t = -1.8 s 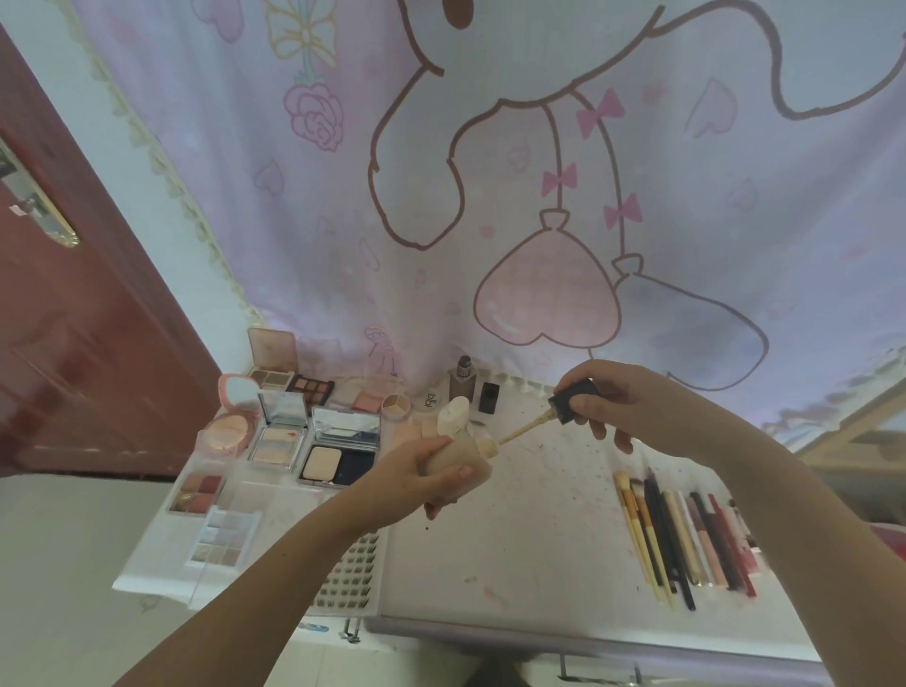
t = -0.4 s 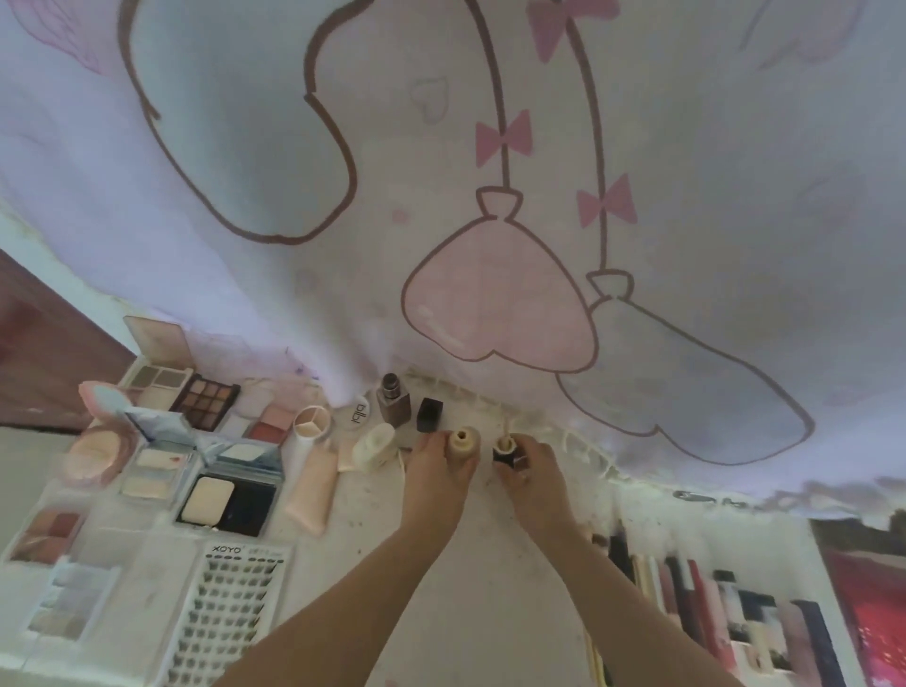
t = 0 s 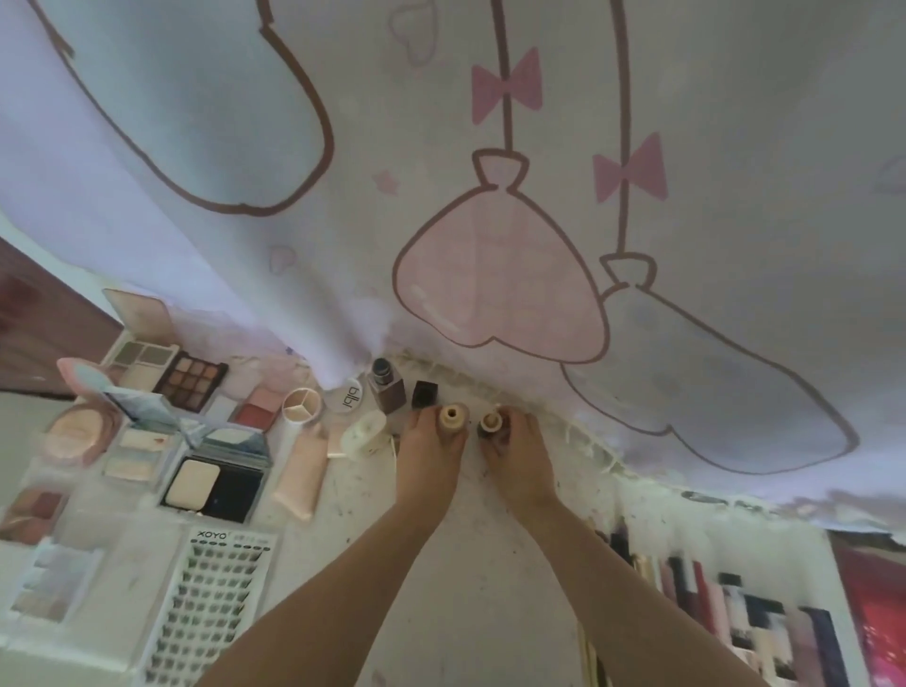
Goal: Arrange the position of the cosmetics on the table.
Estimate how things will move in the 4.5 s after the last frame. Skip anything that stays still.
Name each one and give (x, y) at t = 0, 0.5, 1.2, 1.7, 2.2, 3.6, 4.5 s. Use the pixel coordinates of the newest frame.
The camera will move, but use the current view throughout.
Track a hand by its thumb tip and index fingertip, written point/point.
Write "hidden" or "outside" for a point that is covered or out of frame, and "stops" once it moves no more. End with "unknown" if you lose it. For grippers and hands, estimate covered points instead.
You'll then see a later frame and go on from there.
yellow brush with pale bristles: (586, 595) (586, 595) (561, 581) (297, 605) (298, 594) stops
yellow brush with dark-tipped bristles: (603, 609) (603, 609) (602, 571) (329, 646) (309, 598) stops
thin yellow brush: (557, 649) (557, 649) (557, 649) (557, 649) (557, 649) (333, 588) (340, 613)
thin black brush with gold ferrule: (590, 614) (590, 614) (590, 614) (590, 614) (590, 614) (383, 606) (375, 634)
slim black eyeliner pen: (612, 640) (612, 640) (612, 640) (612, 640) (409, 626) (604, 640) hidden
slim black eyeliner pen: (620, 626) (620, 626) (620, 626) (620, 626) (620, 626) (620, 626) (621, 604)
left hand: (462, 423)/(448, 416) (557, 558)/(554, 560) (562, 541)/(547, 546) (311, 551)/(290, 551) (323, 535)/(296, 531) (349, 569)/(353, 538) (609, 580)/(581, 557)
right hand: (484, 433)/(494, 414) (603, 560)/(593, 565) (596, 571)/(598, 582) (348, 578)/(360, 595) (385, 546)/(400, 559) (384, 574)/(394, 589) (617, 548)/(614, 553)

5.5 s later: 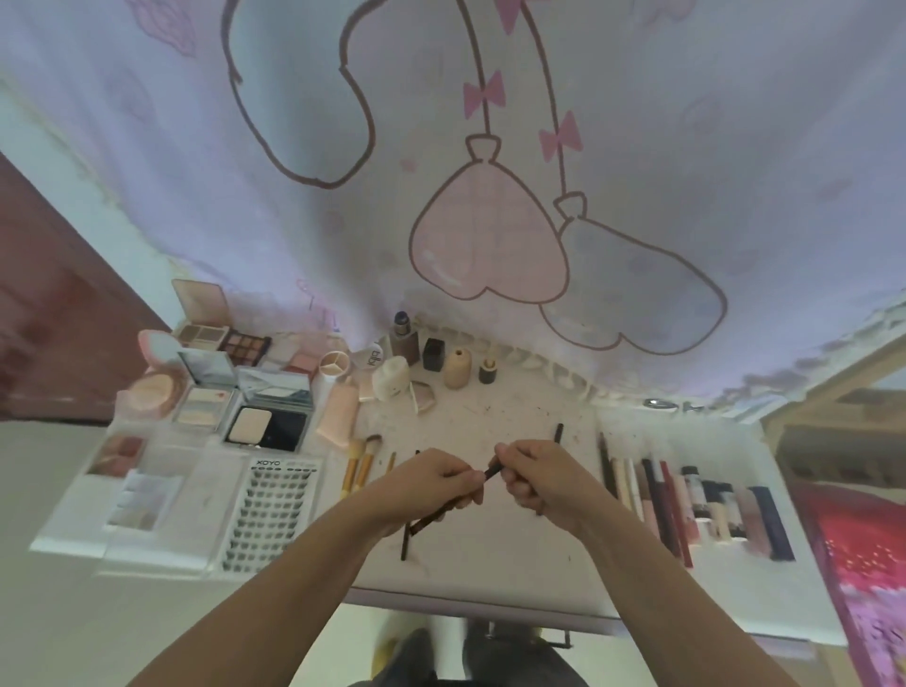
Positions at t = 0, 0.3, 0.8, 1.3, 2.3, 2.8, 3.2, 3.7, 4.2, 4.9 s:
slim black eyeliner pen: (450, 504) (438, 481) (448, 477) (427, 501) (418, 517) stops
short black eyeliner cap: (495, 467) (472, 452) (471, 465) (448, 482) stops
slim black eyeliner pen: (552, 456) (552, 456) (552, 456) (552, 456) (543, 436) (486, 515) (464, 492) (447, 490) (431, 508) (431, 508)
short black eyeliner cap: (559, 432) (559, 432) (559, 432) (559, 432) (545, 420) (554, 451) (505, 479) (473, 480) (445, 490) (445, 490)
long black eyebrow pencil: (607, 475) (607, 475) (607, 475) (607, 475) (607, 475) (607, 475) (607, 475) (607, 475) (616, 503) (518, 529)
left hand: (485, 471)/(480, 504) (464, 461)/(461, 490) (451, 467)/(442, 490) (430, 483)/(427, 468) (535, 445)/(520, 450) (500, 495)/(493, 510) (472, 472)/(460, 483) (453, 462)/(438, 466) (590, 471)/(574, 471) (543, 489)/(527, 514)
right hand: (493, 446)/(490, 470) (484, 425)/(479, 448) (488, 466)/(486, 460) (448, 480)/(460, 505) (539, 426)/(537, 436) (560, 430)/(556, 448) (510, 482)/(514, 477) (467, 476)/(479, 500) (595, 422)/(612, 425) (583, 413)/(577, 423)

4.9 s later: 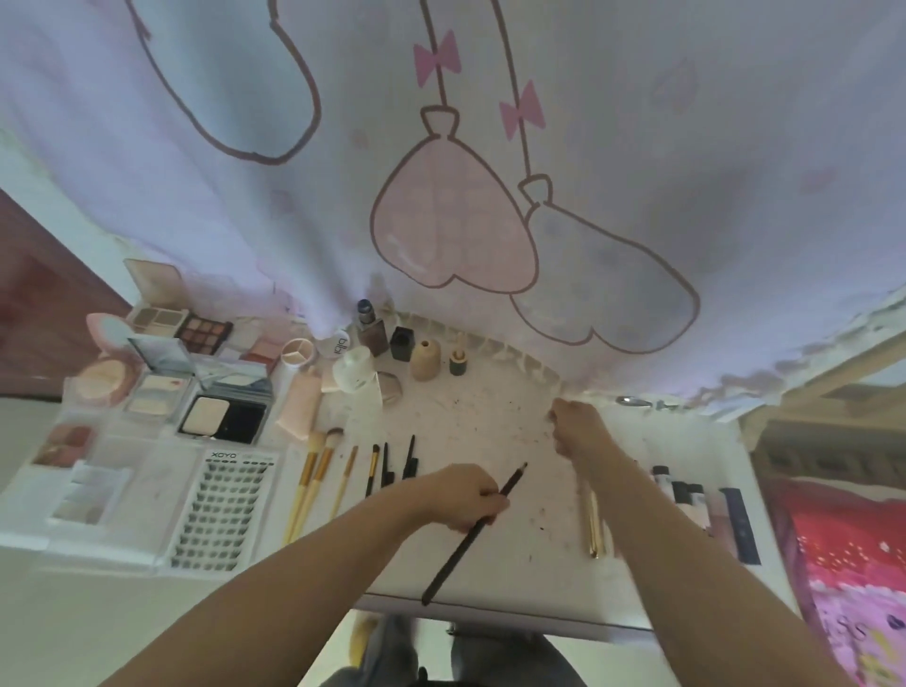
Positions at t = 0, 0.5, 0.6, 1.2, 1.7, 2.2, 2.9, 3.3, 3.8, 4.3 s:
long black eyebrow pencil: (474, 533) (424, 491) (423, 491) (420, 506) stops
small clear pencil cap: (555, 411) (465, 476) (454, 483) (448, 487) (443, 490) hidden hidden hidden hidden hidden
gold mascara tube: (595, 521) (595, 521) (595, 521) (595, 521) (571, 498) (509, 421) (492, 443) stops
mascara wand with gold handle: hidden hidden hidden hidden hidden (536, 403) (532, 429) stops
left hand: (506, 489)/(488, 516) (441, 449)/(421, 462) (439, 448)/(420, 462) (532, 445)/(515, 457) (578, 475)/(562, 478) (513, 419)/(499, 435) (511, 437)/(501, 432) (512, 433)/(501, 429) (517, 432)/(509, 426) (517, 434)/(508, 425)
right hand: (555, 409)/(547, 420) (463, 466)/(473, 477) (456, 471)/(463, 485) (580, 432)/(589, 444) (563, 431)/(577, 446) (517, 387)/(522, 408) (525, 400)/(531, 438) (529, 410)/(527, 428) (534, 413)/(532, 431) (533, 413)/(533, 435)

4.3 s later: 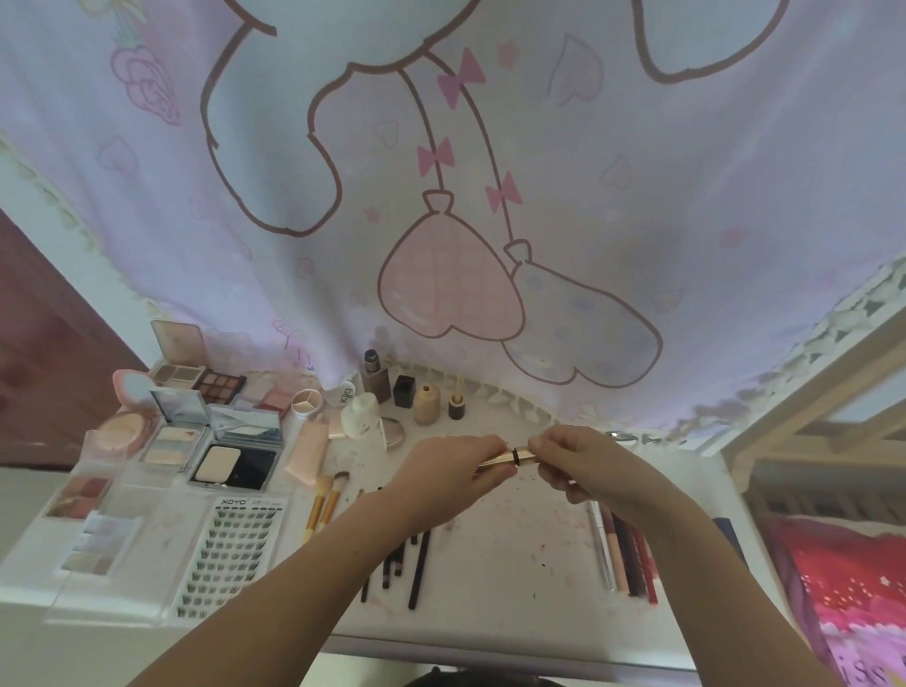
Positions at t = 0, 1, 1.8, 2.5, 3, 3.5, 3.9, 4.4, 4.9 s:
gold mascara tube: (494, 460) (487, 465) (487, 463) (456, 476) (457, 514) (457, 530) (452, 530) stops
mascara wand with gold handle: (529, 455) (522, 458) (524, 456) (534, 471) (527, 503) (478, 530) (493, 538) stops
silver mascara tube: (602, 548) (602, 548) (602, 548) (602, 548) (602, 548) (602, 548) (602, 548) (602, 561) (533, 489)
left hand: (511, 460)/(503, 455) (504, 463)/(496, 460) (504, 464)/(496, 460) (468, 477)/(462, 476) (466, 490)/(456, 503) (469, 502)/(440, 508) (511, 470)/(493, 462) (593, 514)/(569, 508) (534, 486)/(524, 492)
right hand: (525, 440)/(526, 461) (514, 440)/(510, 454) (516, 448)/(513, 456) (542, 466)/(538, 471) (523, 510)/(525, 514) (474, 529)/(486, 543) (557, 484)/(564, 496) (576, 476)/(587, 479) (535, 452)/(548, 479)

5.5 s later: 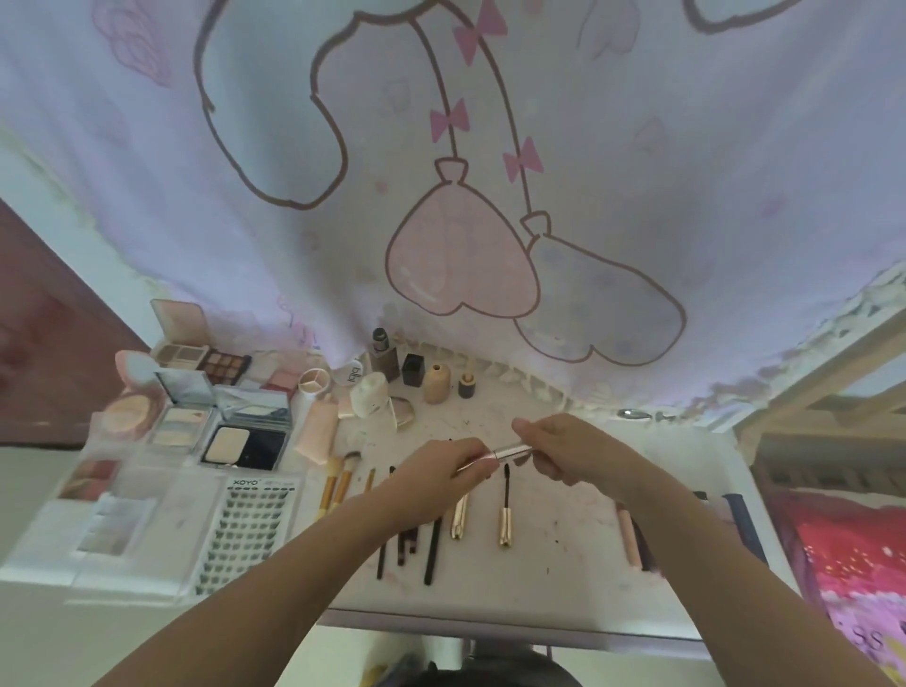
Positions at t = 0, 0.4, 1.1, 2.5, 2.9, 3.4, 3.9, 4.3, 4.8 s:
mascara wand with gold handle: (505, 517) (505, 517) (505, 517) (505, 517) (505, 517) (505, 517) (485, 471) (460, 537) (460, 517)
silver mascara tube: (478, 460) (477, 449) (493, 443) (489, 452) (484, 456) (524, 466) (500, 494) (477, 495) (482, 499)
mascara wand with silver handle: (515, 450) (515, 437) (529, 434) (526, 446) (559, 449) (605, 466) (520, 505) (495, 497) (500, 488)
left hand: (494, 457)/(489, 474) (494, 446)/(487, 452) (504, 441)/(496, 448) (501, 449)/(493, 455) (494, 454)/(485, 461) (528, 465)/(521, 470) (508, 492)/(482, 488) (485, 469)/(464, 471) (621, 502)/(598, 492)
right hand: (509, 421)/(519, 459) (514, 429)/(518, 443) (529, 408)/(527, 441) (515, 421)/(515, 452) (564, 444)/(561, 454) (605, 485)/(601, 472) (510, 500)/(522, 517) (492, 487)/(507, 505) (612, 470)/(618, 480)

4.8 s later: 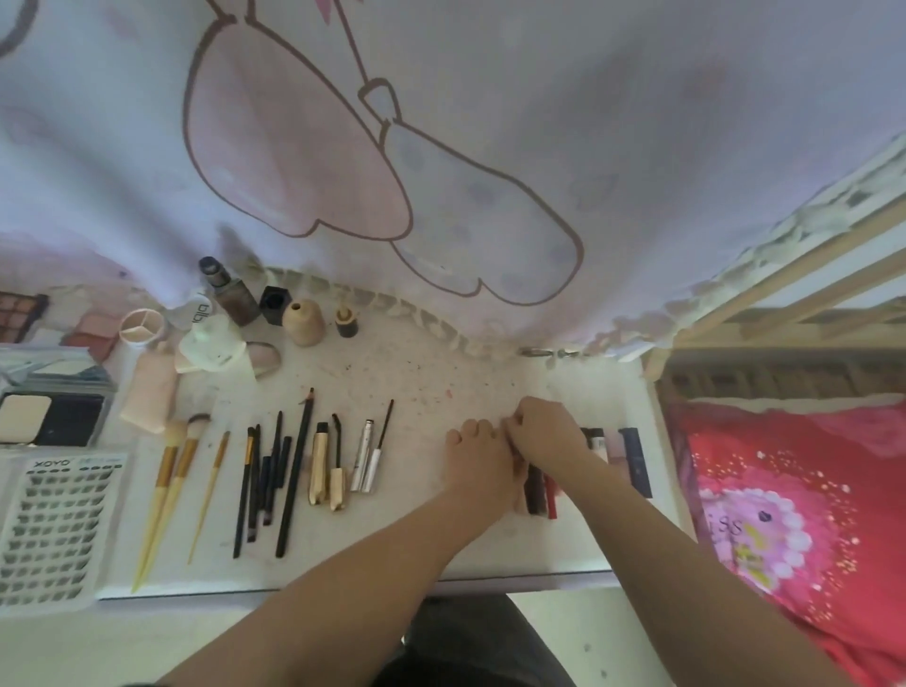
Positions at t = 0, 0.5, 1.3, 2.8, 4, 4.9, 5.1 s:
pinkish-brown cosmetic tube: (518, 482) (447, 428) (360, 433) (342, 433) hidden hidden (379, 490)
pinkish-brown applicator wand: hidden (459, 411) (385, 446) (469, 424) hidden hidden (398, 480)
thick black makeup pen: (534, 490) (534, 490) (534, 490) (534, 490) (534, 490) (470, 407) (433, 410)
left hand: (517, 445)/(496, 433) (450, 422)/(440, 434) (370, 411)/(375, 418) (350, 416)/(351, 422) (427, 407)/(416, 400) (463, 403)/(457, 406) (428, 403)/(428, 415)
right hand: (510, 412)/(517, 420) (453, 384)/(459, 414) (399, 389)/(396, 434) (498, 405)/(492, 406) (456, 424)/(466, 440) (471, 376)/(486, 400) (441, 374)/(454, 393)

